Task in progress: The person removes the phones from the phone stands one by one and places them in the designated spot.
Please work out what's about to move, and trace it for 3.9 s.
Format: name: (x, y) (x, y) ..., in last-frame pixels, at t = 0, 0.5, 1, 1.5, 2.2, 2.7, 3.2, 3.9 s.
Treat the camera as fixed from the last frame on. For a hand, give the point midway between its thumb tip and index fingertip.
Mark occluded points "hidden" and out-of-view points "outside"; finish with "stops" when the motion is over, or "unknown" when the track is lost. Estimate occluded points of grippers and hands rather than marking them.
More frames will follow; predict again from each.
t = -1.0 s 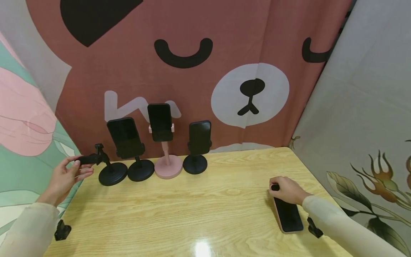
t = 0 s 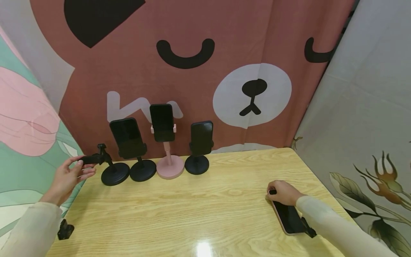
left hand: (84, 158) (85, 156) (83, 160) (85, 162) (88, 171) (95, 173) (103, 174) (123, 173)
right hand: (268, 198) (268, 197) (268, 198) (267, 195) (268, 190) (267, 188) (263, 187) (249, 189)

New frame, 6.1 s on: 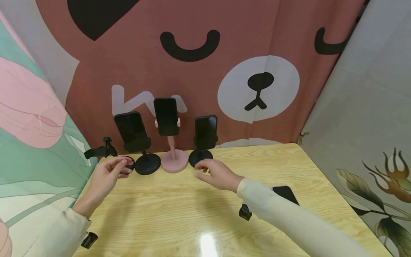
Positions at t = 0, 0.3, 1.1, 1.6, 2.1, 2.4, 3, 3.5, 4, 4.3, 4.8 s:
large black phone: (132, 131) (132, 131) (132, 131) (132, 131) (132, 132) (131, 132) (131, 131) (133, 133) (135, 135) (139, 137) (147, 139)
black phone stand with round base: (145, 156) (145, 156) (145, 156) (145, 156) (145, 156) (145, 156) (144, 159) (145, 166) (149, 169) (154, 172) (158, 175)
left hand: (130, 160) (127, 156) (121, 145) (124, 140) (125, 142) (124, 142) (124, 143) (125, 146) (126, 149) (130, 151) (137, 154)
right hand: (195, 173) (188, 169) (165, 153) (157, 140) (149, 140) (148, 141) (148, 142) (151, 144) (153, 147) (158, 150) (166, 153)

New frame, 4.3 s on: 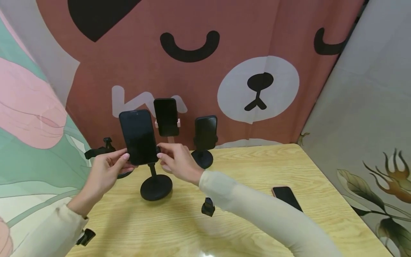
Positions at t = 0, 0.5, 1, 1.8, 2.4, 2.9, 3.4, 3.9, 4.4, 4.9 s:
large black phone: (139, 137) (147, 139) (156, 143) (175, 145) (190, 149) (198, 152) (202, 157) (204, 163) stops
black phone stand with round base: (153, 172) (158, 175) (165, 177) (180, 179) (192, 181) (196, 183) (197, 185) stops
left hand: (130, 152) (137, 154) (147, 158) (167, 159) (180, 164) (187, 166) (191, 170) (193, 176) (194, 181) (196, 181)
right hand: (157, 150) (166, 154) (174, 158) (192, 159) (207, 162) (212, 166) (215, 170) (217, 173) (217, 174) (218, 162)

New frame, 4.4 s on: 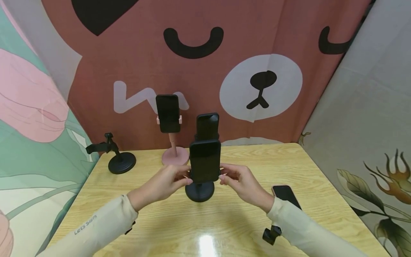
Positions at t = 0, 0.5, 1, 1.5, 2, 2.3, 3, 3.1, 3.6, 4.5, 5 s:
right hand: (219, 172) (221, 160) (209, 154) (191, 154) (190, 150) (191, 147) (196, 146) (196, 147) (196, 147) (201, 151) (201, 155)

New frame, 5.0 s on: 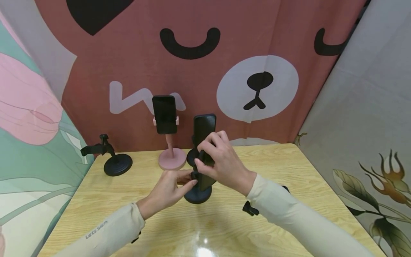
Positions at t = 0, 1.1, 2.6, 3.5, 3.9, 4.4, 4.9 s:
large black phone: (206, 166) (205, 177) (228, 182) (240, 185) (245, 186) (247, 188) (250, 190)
left hand: (200, 178) (199, 178) (197, 179) (196, 177) (196, 176) (192, 175) (193, 172)
right hand: (198, 156) (196, 163) (217, 165) (230, 166) (234, 167) (236, 169) (239, 170)

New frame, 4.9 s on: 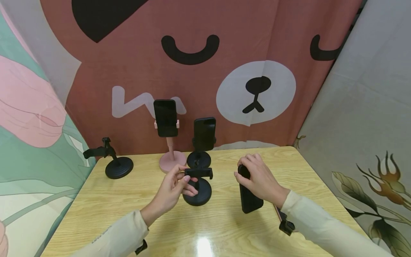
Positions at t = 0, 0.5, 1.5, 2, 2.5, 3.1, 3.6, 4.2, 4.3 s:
large black phone: (249, 191) (250, 192) (255, 196) (258, 200) (261, 202) (262, 204) stops
black phone stand with round base: (197, 182) (194, 181) (179, 172) (169, 168) (160, 164) (148, 158) (143, 155) stops
left hand: (193, 174) (187, 170) (170, 159) (158, 156) (148, 150) (136, 144) (135, 140) stops
right hand: (238, 172) (237, 174) (242, 178) (244, 181) (247, 183) (249, 185) (249, 188) stops

